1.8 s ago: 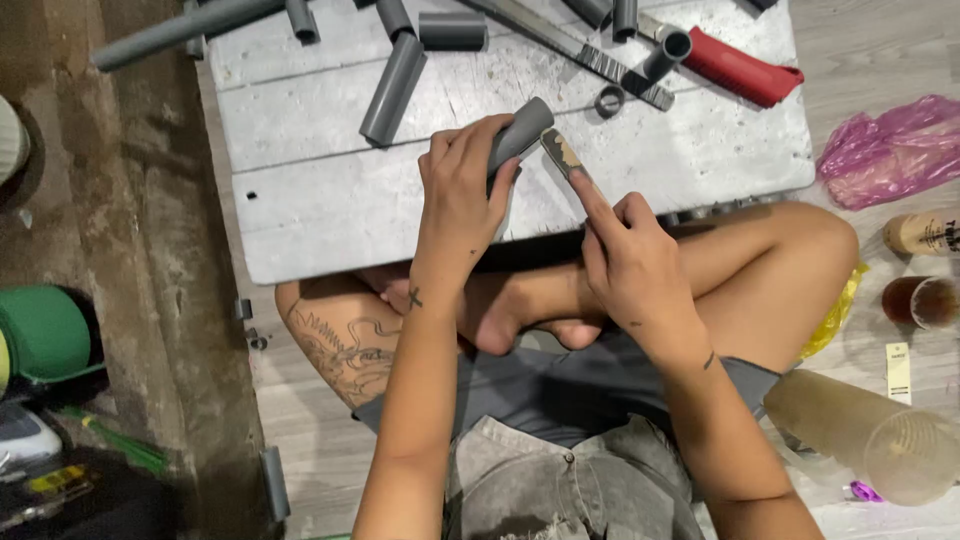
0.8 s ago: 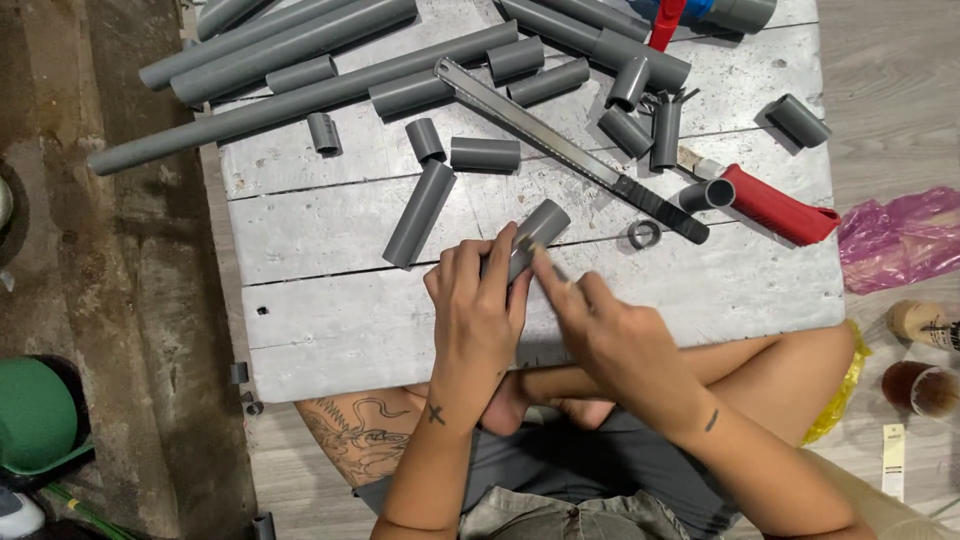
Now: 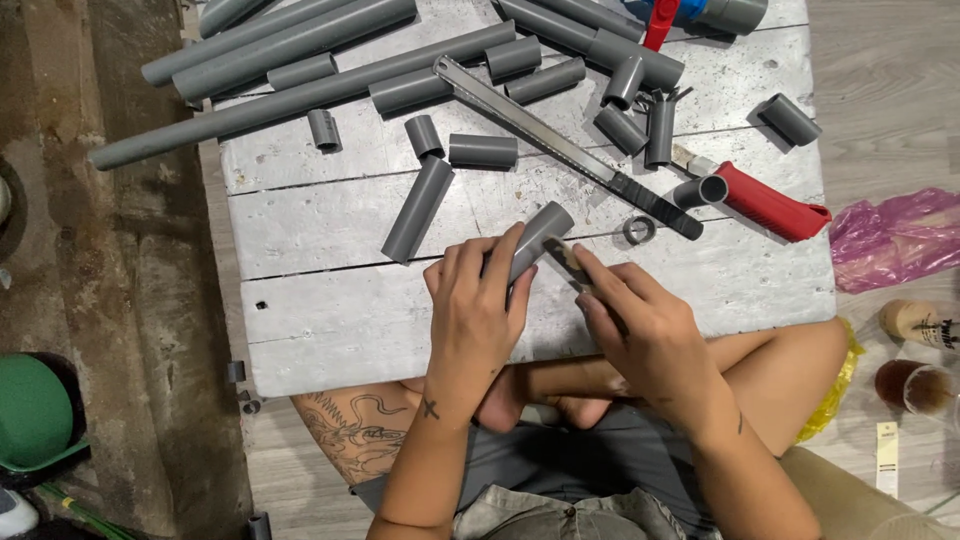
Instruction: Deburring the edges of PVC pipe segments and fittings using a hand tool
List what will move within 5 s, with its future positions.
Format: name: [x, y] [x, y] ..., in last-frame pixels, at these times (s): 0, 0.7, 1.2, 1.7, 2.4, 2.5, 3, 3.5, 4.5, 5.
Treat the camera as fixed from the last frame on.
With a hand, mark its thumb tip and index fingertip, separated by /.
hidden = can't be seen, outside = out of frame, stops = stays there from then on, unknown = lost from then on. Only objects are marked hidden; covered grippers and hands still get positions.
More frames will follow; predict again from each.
flat worn sanding file: [591, 287] [569, 292] [566, 299] [558, 275] [553, 268] [555, 276] [549, 269] [566, 292] [609, 320] [579, 282]
left hand: [534, 269]/[520, 227] [534, 274]/[515, 235] [531, 275]/[518, 236] [533, 271]/[515, 236] [534, 270]/[515, 242] [535, 274]/[518, 239] [529, 271]/[512, 247] [533, 274]/[516, 234] stops
right hand: [582, 295]/[569, 248] [571, 306]/[541, 272] [573, 323]/[534, 276] [561, 291]/[528, 248] [556, 295]/[525, 245] [566, 306]/[532, 252] [551, 298]/[521, 239] [558, 315]/[531, 260] [611, 307]/[580, 343] [562, 282]/[535, 252]

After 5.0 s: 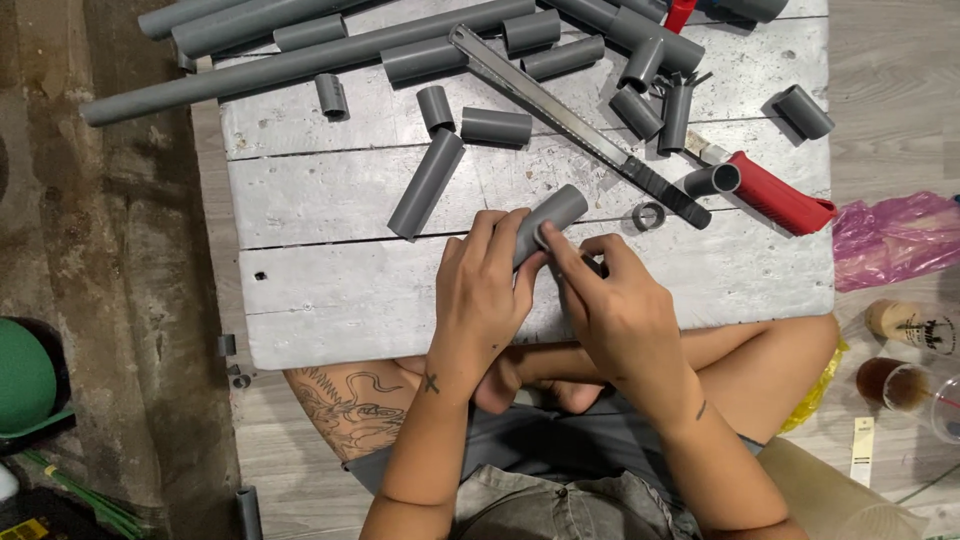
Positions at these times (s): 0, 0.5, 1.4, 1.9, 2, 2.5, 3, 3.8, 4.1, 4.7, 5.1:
flat worn sanding file: [588, 264] [581, 264] [564, 253] [577, 286] [566, 261] [577, 280] [558, 247] [683, 265] [683, 263] [602, 267] [588, 260]
right hand: [571, 264]/[545, 232] [564, 268]/[537, 242] [550, 270]/[523, 215] [568, 310]/[551, 247] [557, 280]/[529, 220] [567, 303]/[538, 243] [541, 266]/[514, 206] [710, 257]/[709, 195] [704, 255]/[740, 215] [616, 281]/[634, 288] [596, 289]/[569, 240]

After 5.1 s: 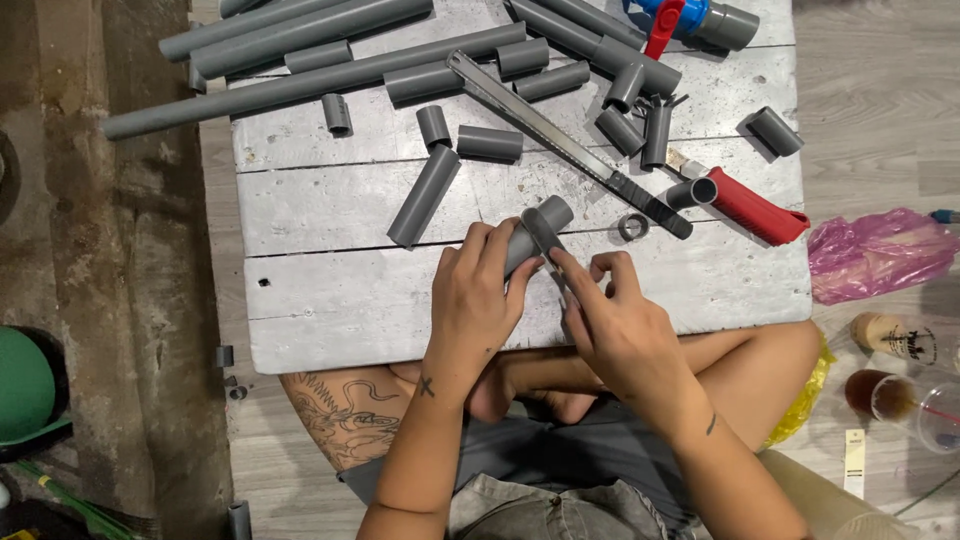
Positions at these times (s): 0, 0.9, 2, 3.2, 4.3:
flat worn sanding file: [571, 267] [557, 283] [551, 261] [554, 287] [558, 285]
left hand: [540, 260]/[517, 223] [531, 258]/[521, 225] [523, 260]/[515, 232] stops
right hand: [579, 295]/[553, 249] [549, 304]/[521, 243] [540, 279]/[517, 222] [546, 314]/[531, 247] [546, 315]/[537, 247]

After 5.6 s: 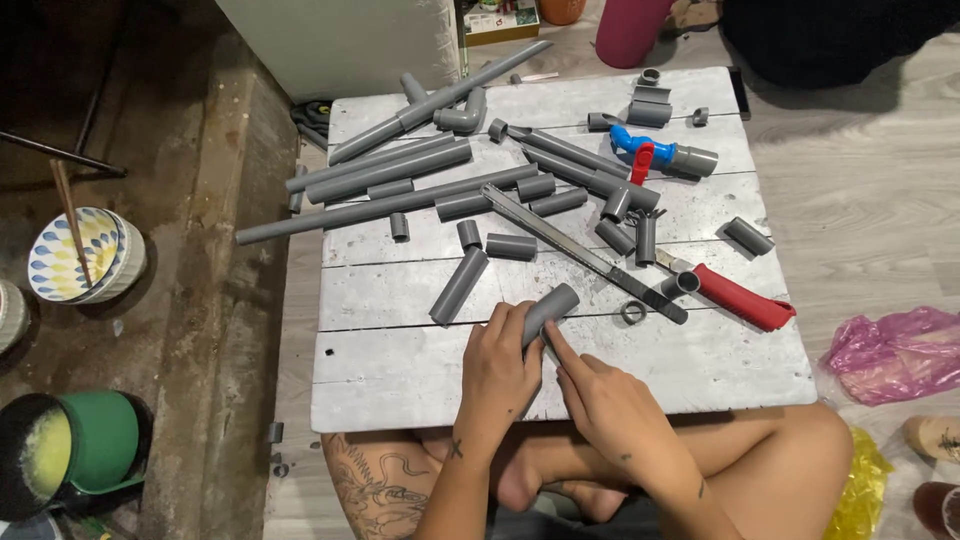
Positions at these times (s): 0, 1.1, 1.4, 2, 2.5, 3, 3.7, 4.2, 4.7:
gray PVC pipe with side hole: [540, 315] [537, 317] [536, 316] [537, 318] [537, 317] [541, 315] [523, 317] [406, 327] [424, 338]
flat worn sanding file: [574, 361] [586, 361] [581, 363] [565, 350] [599, 356] [575, 367] [624, 331] stops
medium gray PVC pipe segment: [459, 287] [459, 287] [459, 287] [459, 287] [459, 287] [459, 287] [459, 287] [460, 282] [534, 286]
left hand: [536, 337]/[535, 307] [542, 335]/[531, 306] [538, 337]/[532, 305] [535, 341]/[526, 327] [547, 336]/[530, 303] [541, 341]/[534, 307] [539, 329]/[517, 304] [384, 345]/[402, 324] [435, 346]/[420, 323]
right hand: [561, 381]/[549, 323] [585, 385]/[569, 340] [588, 394]/[568, 351] [574, 382]/[558, 345] [608, 389]/[598, 346] [587, 394]/[570, 360] [639, 362]/[625, 331] [460, 336]/[435, 309] [527, 291]/[525, 261]

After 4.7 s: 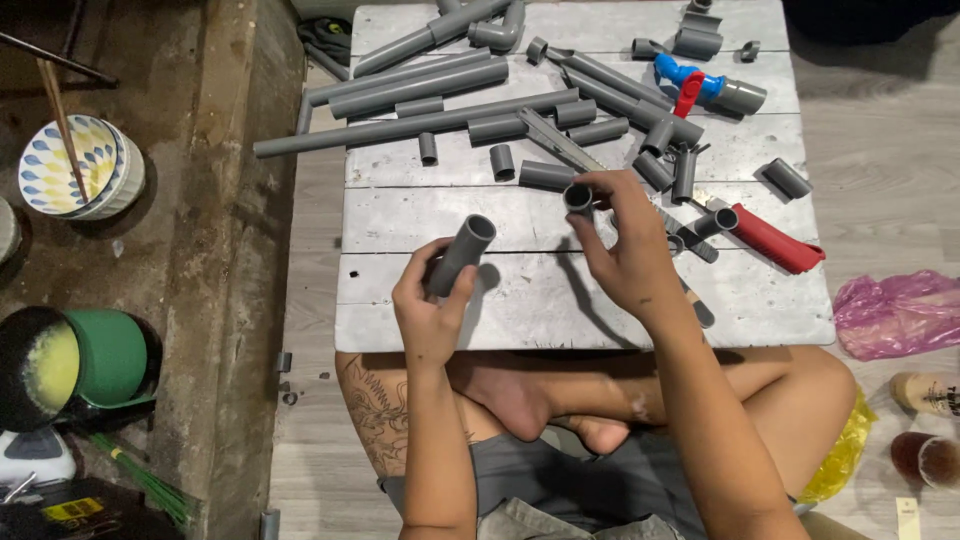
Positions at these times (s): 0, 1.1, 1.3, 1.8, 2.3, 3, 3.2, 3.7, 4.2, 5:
gray PVC pipe with side hole: [459, 258] [470, 262] [486, 271] [495, 283] [467, 259] [499, 249] [495, 249] [525, 280] [545, 291] [544, 300]
medium gray PVC pipe segment: [582, 207] [569, 243] stops
short gray PVC pipe segment: [547, 175] [557, 259] [568, 269] [582, 284] [660, 246] [636, 251] [633, 254] [600, 293] [600, 299] [601, 306]
left hand: [472, 266]/[454, 244] [469, 277]/[449, 247] [484, 286]/[463, 254] [495, 301]/[470, 267] [478, 276]/[452, 243] [502, 264]/[483, 234] [498, 263]/[478, 232] [523, 296]/[508, 247] [545, 309]/[540, 253] [560, 323]/[540, 251]
right hand: [572, 213]/[576, 179] [556, 274]/[531, 243] [553, 285]/[536, 254] [565, 293]/[559, 268] [654, 256]/[657, 228] [627, 259]/[629, 235] [625, 261]/[626, 237] [594, 304]/[589, 278] [595, 311]/[580, 286] [581, 327]/[576, 302]

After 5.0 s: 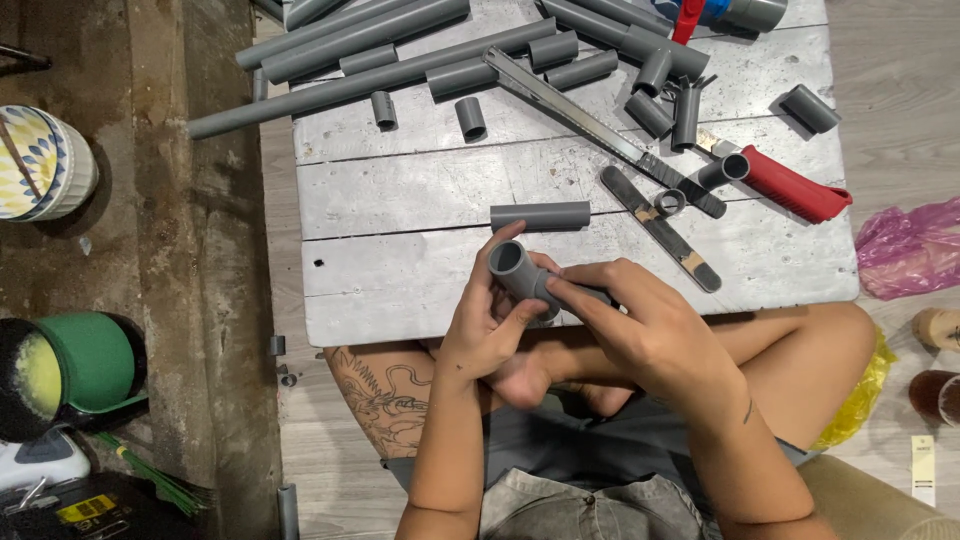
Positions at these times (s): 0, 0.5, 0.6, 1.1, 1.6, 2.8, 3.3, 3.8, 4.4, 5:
gray PVC pipe with side hole: [523, 280] [531, 284] [532, 284] [506, 274] [441, 239] [440, 216] [439, 208] [437, 204] [553, 307] [534, 327]
medium gray PVC pipe segment: [540, 218] [540, 218] [540, 218] [540, 218] [540, 218] [755, 258] [707, 288] [699, 292] [651, 315] [613, 339]
short gray PVC pipe segment: [582, 293] [586, 282] [586, 284] [590, 271] [616, 236] stops
left hand: [543, 303]/[516, 223] [558, 307]/[517, 213] [562, 310]/[517, 212] [537, 294]/[490, 205] [471, 246]/[409, 208] [445, 230]/[440, 199] [398, 256]/[440, 282] [458, 218]/[424, 171] [565, 322]/[576, 289] [562, 342]/[562, 306]
right hand: [561, 315]/[553, 288] [582, 295]/[575, 264] [584, 296]/[579, 263] [580, 282]/[574, 254] [611, 247]/[602, 224] [768, 266]/[779, 222] [682, 297]/[707, 263] [698, 293]/[685, 246] [609, 327]/[608, 288] [585, 356]/[577, 298]

